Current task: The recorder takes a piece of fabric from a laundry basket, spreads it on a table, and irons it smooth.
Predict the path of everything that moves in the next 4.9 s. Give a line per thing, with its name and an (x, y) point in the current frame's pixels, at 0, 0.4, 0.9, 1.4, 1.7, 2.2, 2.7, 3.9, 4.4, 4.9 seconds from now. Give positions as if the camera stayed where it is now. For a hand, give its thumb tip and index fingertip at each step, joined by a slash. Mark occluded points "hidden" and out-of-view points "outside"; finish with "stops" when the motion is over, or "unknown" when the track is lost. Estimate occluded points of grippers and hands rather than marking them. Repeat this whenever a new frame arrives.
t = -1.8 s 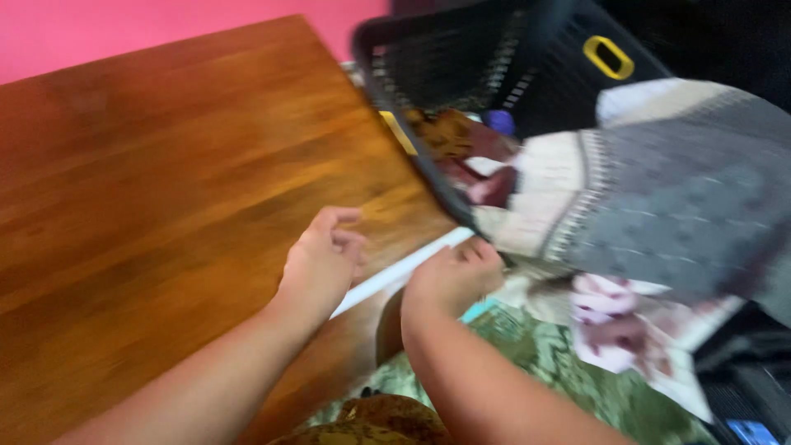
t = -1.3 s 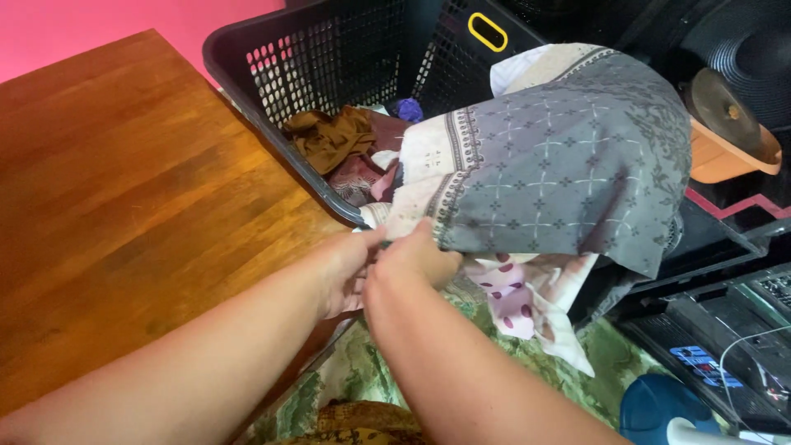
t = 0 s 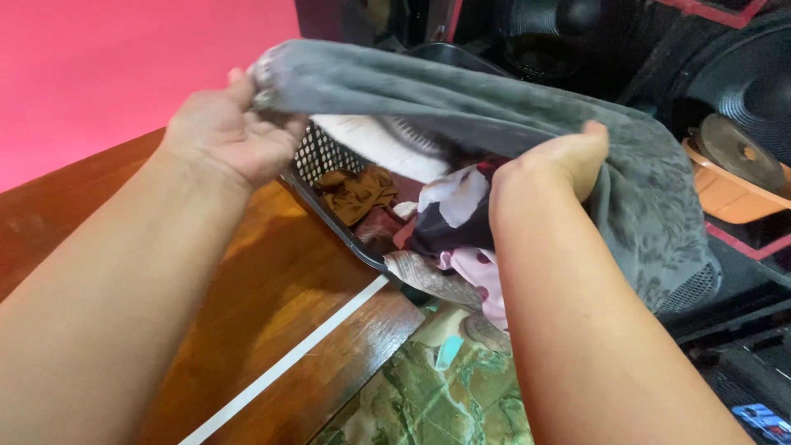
grey patterned fabric with cream border: (507, 111) (475, 139) (155, 79) outside outside outside (4, 316) outside outside outside
left hand: (243, 73)/(278, 69) (397, 153)/(425, 133) (18, 269)/(57, 266) outside outside outside outside outside unknown
right hand: (600, 108)/(555, 113) (357, 107)/(338, 112) (174, 20)/(183, 54) (230, 291)/(225, 294) (206, 291)/(207, 293) (12, 59)/(58, 57) (213, 282)/(224, 297) (216, 346)/(216, 315) (237, 349)/(234, 329) (250, 340)/(255, 320)

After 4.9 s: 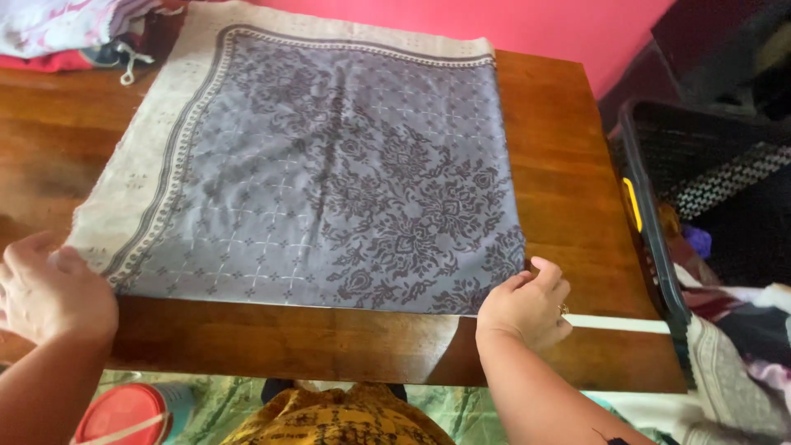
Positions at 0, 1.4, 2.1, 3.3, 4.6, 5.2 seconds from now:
grey patterned fabric with cream border: (315, 167) (340, 166) stops
pink and white iron: hidden hidden hidden outside (381, 213) (408, 225)
left hand: (66, 254)/(39, 248) (207, 234)/(188, 193) (211, 247)/(192, 198) outside (397, 186)/(400, 138) (411, 192)/(412, 150)
right hand: (521, 276)/(535, 263) (439, 248)/(439, 211) (391, 263)/(398, 218) (123, 239)/(125, 196) (467, 245)/(480, 210) (472, 247)/(483, 212)

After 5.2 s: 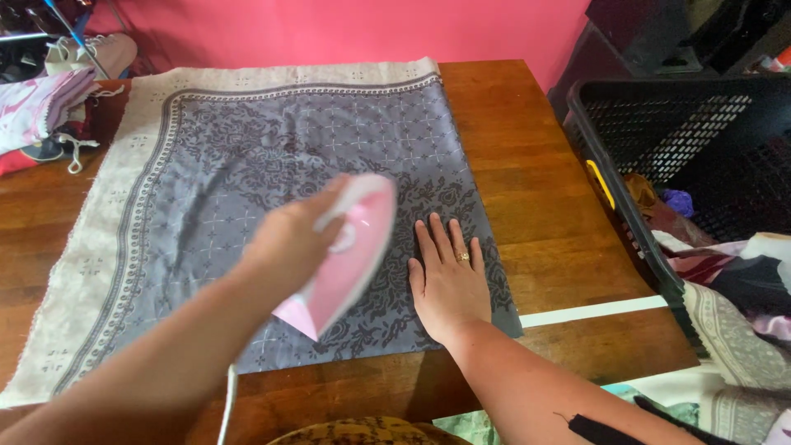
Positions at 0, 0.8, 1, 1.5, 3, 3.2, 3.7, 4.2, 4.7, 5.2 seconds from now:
pink and white iron: (340, 253) (346, 259) (274, 242) (279, 259) (29, 329) (64, 320) (150, 276) (136, 266) (115, 278) (240, 233)
left hand: (333, 221)/(331, 180) (344, 226)/(338, 178) (273, 205)/(259, 166) (270, 228)/(264, 185) (6, 297)/outside (53, 287)/(35, 249) (117, 282)/(145, 234) (130, 234)/(117, 199) (103, 242)/(84, 209) (241, 199)/(233, 157)
right hand: (413, 261)/(420, 223) (416, 266)/(423, 228) (416, 265)/(423, 227) (376, 244)/(380, 205) (297, 267)/(296, 227) (299, 268)/(298, 228) (304, 265)/(301, 225) (325, 260)/(324, 219) (350, 258)/(346, 222) (382, 244)/(383, 209)

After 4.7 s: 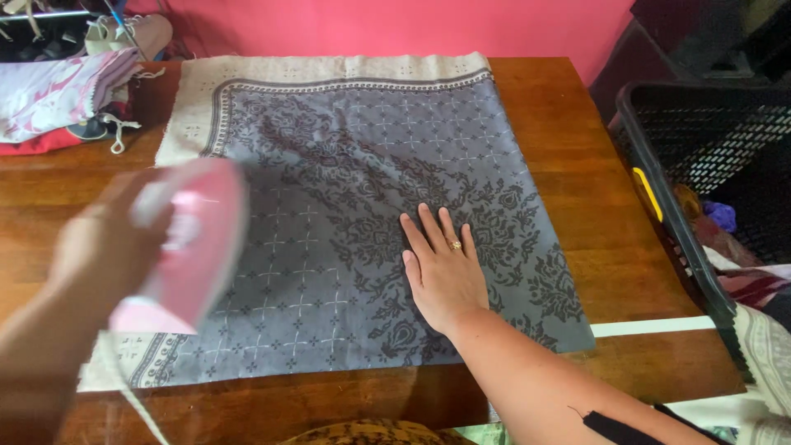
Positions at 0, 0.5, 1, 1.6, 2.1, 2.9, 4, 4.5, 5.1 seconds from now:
pink and white iron: (183, 245) (308, 216) (309, 210) (323, 208) (336, 185) (363, 225) (426, 248) (328, 189) (398, 200)
left hand: (177, 209)/(161, 175) (314, 183)/(309, 140) (311, 175)/(310, 142) (323, 176)/(323, 137) (336, 162)/(329, 113) (365, 204)/(361, 150) (432, 220)/(435, 171) (337, 159)/(322, 122) (409, 173)/(398, 129)
right hand: (407, 253)/(406, 216) (441, 243)/(445, 207) (466, 246)/(478, 210) (464, 227)/(479, 194) (452, 240)/(461, 202) (453, 243)/(459, 205) (507, 256)/(512, 219) (513, 254)/(516, 217) (519, 258)/(533, 219)

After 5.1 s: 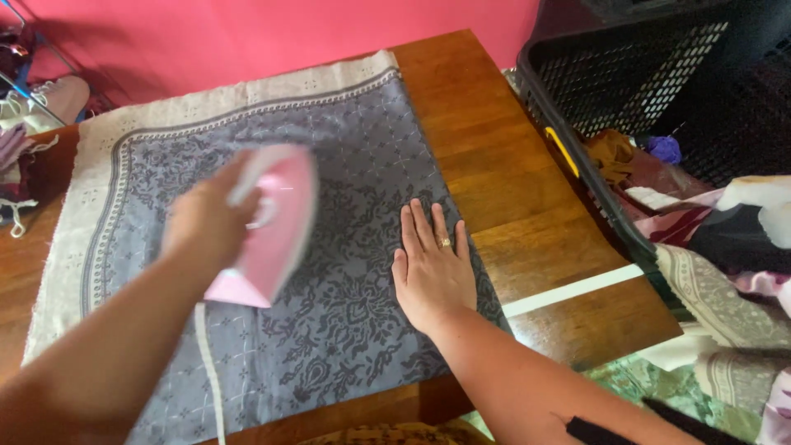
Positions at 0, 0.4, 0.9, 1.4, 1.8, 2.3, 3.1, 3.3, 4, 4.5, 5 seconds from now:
pink and white iron: (263, 225) (238, 251) (309, 201) (376, 193) (378, 202) (320, 245) (380, 208) (379, 248) (352, 259) (365, 261) (328, 257)
left hand: (262, 196)/(244, 153) (244, 224)/(228, 180) (321, 172)/(305, 131) (386, 166)/(382, 125) (386, 180)/(382, 141) (330, 223)/(323, 181) (389, 184)/(387, 141) (385, 224)/(387, 180) (360, 235)/(356, 192) (369, 233)/(373, 191) (330, 233)/(325, 190)
right hand: (398, 252)/(408, 208) (425, 247)/(432, 205) (430, 245)/(439, 203) (434, 246)/(441, 204) (435, 246)/(441, 205) (437, 246)/(442, 204) (463, 255)/(487, 203) (463, 254)/(486, 205) (468, 258)/(454, 213) (471, 256)/(490, 198) (473, 256)/(493, 199)

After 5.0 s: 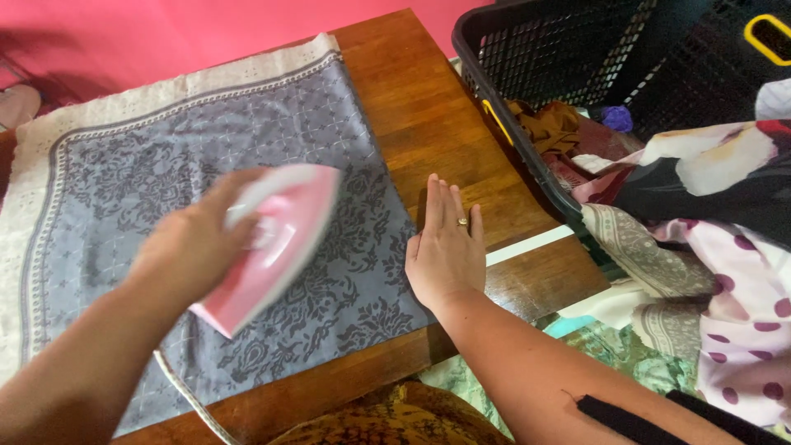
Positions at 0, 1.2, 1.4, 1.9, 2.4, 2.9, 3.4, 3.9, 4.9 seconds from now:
pink and white iron: (269, 245) (315, 288) (296, 306) (343, 327) (327, 317) (122, 350) (251, 251) (167, 294) (83, 313)
left hand: (268, 219)/(262, 176) (314, 275)/(345, 238) (298, 296)/(336, 258) (322, 326)/(370, 286) (326, 313)/(365, 266) (120, 335)/(147, 283) (240, 227)/(225, 186) (153, 276)/(129, 225) (72, 287)/(57, 238)
right hand: (422, 234)/(437, 176) (355, 123)/(366, 161) (353, 132)/(367, 161) (351, 136)/(363, 163) (349, 135)/(359, 166) (350, 147)/(359, 162) (328, 225)/(328, 180) (318, 228)/(324, 187) (194, 268)/(199, 224)

